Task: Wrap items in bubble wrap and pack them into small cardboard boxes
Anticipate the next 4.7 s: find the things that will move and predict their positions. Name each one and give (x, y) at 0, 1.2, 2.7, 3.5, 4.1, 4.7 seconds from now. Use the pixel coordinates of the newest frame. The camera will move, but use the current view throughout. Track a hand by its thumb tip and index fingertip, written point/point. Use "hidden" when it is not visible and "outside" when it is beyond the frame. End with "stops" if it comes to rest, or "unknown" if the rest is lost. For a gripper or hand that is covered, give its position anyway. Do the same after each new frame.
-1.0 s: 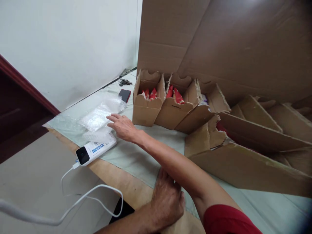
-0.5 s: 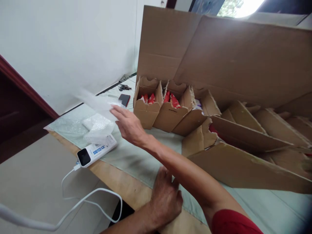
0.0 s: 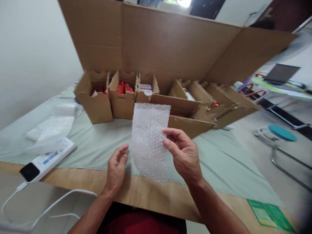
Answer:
small bubble wrap sheet: (150, 142) (165, 177) (162, 177) (163, 180) (160, 189) (160, 184)
left hand: (127, 154)/(129, 147) (146, 163)/(144, 157) (157, 182)/(162, 177) (142, 162)/(140, 161) (130, 177)/(141, 179) (126, 175)/(140, 175)
right hand: (164, 138)/(164, 131) (188, 172)/(185, 163) (181, 162)/(179, 154) (188, 166)/(186, 165) (189, 184)/(179, 186) (176, 171)/(180, 173)

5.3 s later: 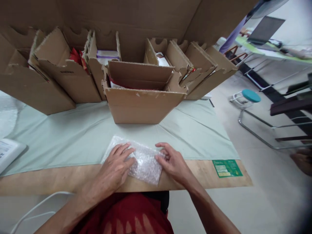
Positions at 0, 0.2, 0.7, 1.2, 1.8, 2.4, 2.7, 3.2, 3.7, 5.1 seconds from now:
small bubble wrap sheet: (136, 161) (135, 163) (130, 159) (127, 163) (127, 157) (124, 157) (123, 154) (115, 157) (120, 158) (146, 71)
left hand: (125, 163)/(136, 162) (121, 159)/(132, 160) (133, 185)/(137, 177) (134, 202)/(135, 178) (120, 168)/(123, 160) (121, 173)/(126, 167) (120, 158)/(123, 149) (122, 165)/(125, 152) (128, 159)/(129, 147) (141, 96)/(138, 91)
right hand: (156, 157)/(154, 148) (150, 178)/(147, 158) (163, 182)/(153, 165) (143, 178)/(136, 177) (145, 173)/(142, 167) (136, 169)/(130, 166) (135, 166)/(130, 157) (127, 165)/(123, 158) (133, 172)/(132, 146) (156, 80)/(149, 72)

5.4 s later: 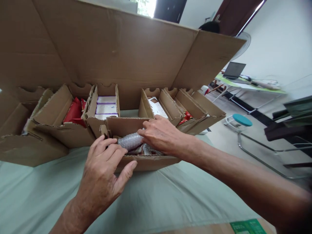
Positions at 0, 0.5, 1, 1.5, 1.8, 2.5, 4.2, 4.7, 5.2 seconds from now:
small bubble wrap sheet: (131, 141) (132, 140) (137, 108) stops
small cardboard box with red and white pouch: (139, 150) (139, 150) (139, 150) (138, 152) (134, 178) (100, 197) (147, 155) (139, 143) (137, 130)
left hand: (131, 159)/(129, 154) (130, 158)/(127, 152) (119, 174)/(101, 147) (121, 166)/(109, 143) (103, 203)/(94, 173) (70, 230)/(64, 191) unknown

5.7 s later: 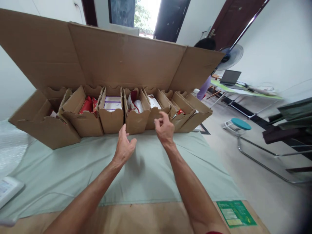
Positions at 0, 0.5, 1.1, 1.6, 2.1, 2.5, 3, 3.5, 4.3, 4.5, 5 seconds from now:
long bubble wrap sheet: (12, 153) (12, 153) (12, 153) (12, 153) (12, 153) (12, 153) (12, 153) (12, 153) (12, 153) outside (114, 173)
small cardboard box with red and white pouch: (136, 114) (135, 112) (135, 114) (135, 97) stops
small cardboard box with white and purple packs: (112, 112) (112, 112) (112, 112) (112, 112) (107, 124) (136, 165) (135, 148) (134, 133) (131, 132) stops
left hand: (134, 138)/(125, 123) (132, 134)/(125, 120) (133, 133)/(126, 119) (134, 160)/(133, 144) (96, 173)/(93, 158) (94, 177)/(86, 160) (105, 166)/(107, 159) (109, 167)/(105, 150) (111, 199)/(112, 179) (111, 196)/(112, 176) (105, 208)/(109, 189)
right hand: (154, 118)/(156, 112) (160, 120)/(160, 112) (142, 116)/(142, 115) (122, 114)/(121, 106) (113, 134)/(113, 135) (187, 167)/(183, 157) (149, 162)/(152, 160) (152, 150)/(151, 148) (14, 181)/outside outside (123, 161)/(124, 162)

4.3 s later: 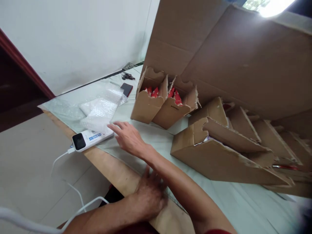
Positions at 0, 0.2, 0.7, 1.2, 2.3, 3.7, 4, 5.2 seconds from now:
long bubble wrap sheet: (101, 113) (100, 111) (173, 176) (170, 182) (165, 187) (161, 188) (166, 191) (173, 195)
left hand: (168, 199)/(169, 179) (167, 195)/(170, 177) (161, 202)/(167, 187) (168, 191)/(175, 186) (179, 196)/(173, 202) (176, 196)/(173, 201) (181, 210)/(181, 201) (198, 210)/(205, 205)
right hand: (118, 134)/(108, 128) (102, 124)/(93, 122) (212, 183)/(199, 179) (213, 217)/(204, 199) (205, 221)/(201, 218) (200, 216)/(198, 210) (214, 221)/(210, 223) (212, 222)/(209, 223)

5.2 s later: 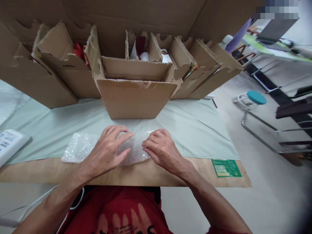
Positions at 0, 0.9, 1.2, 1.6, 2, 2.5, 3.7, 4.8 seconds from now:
long bubble wrap sheet: (119, 147) (124, 153) (123, 153) (121, 151) (121, 153) (123, 151) (121, 153) (122, 137)
left hand: (129, 145)/(135, 138) (98, 178)/(101, 155) (111, 161)/(112, 143) (110, 159)/(111, 143) (126, 151)/(126, 135) (100, 143)/(94, 129) (115, 179)/(118, 153) (80, 147)/(69, 129)
right hand: (144, 146)/(144, 148) (160, 174)/(159, 165) (138, 157)/(133, 143) (147, 153)/(146, 139) (126, 145)/(124, 131) (153, 144)/(152, 131) (153, 168)/(144, 166) (166, 136)/(167, 137)

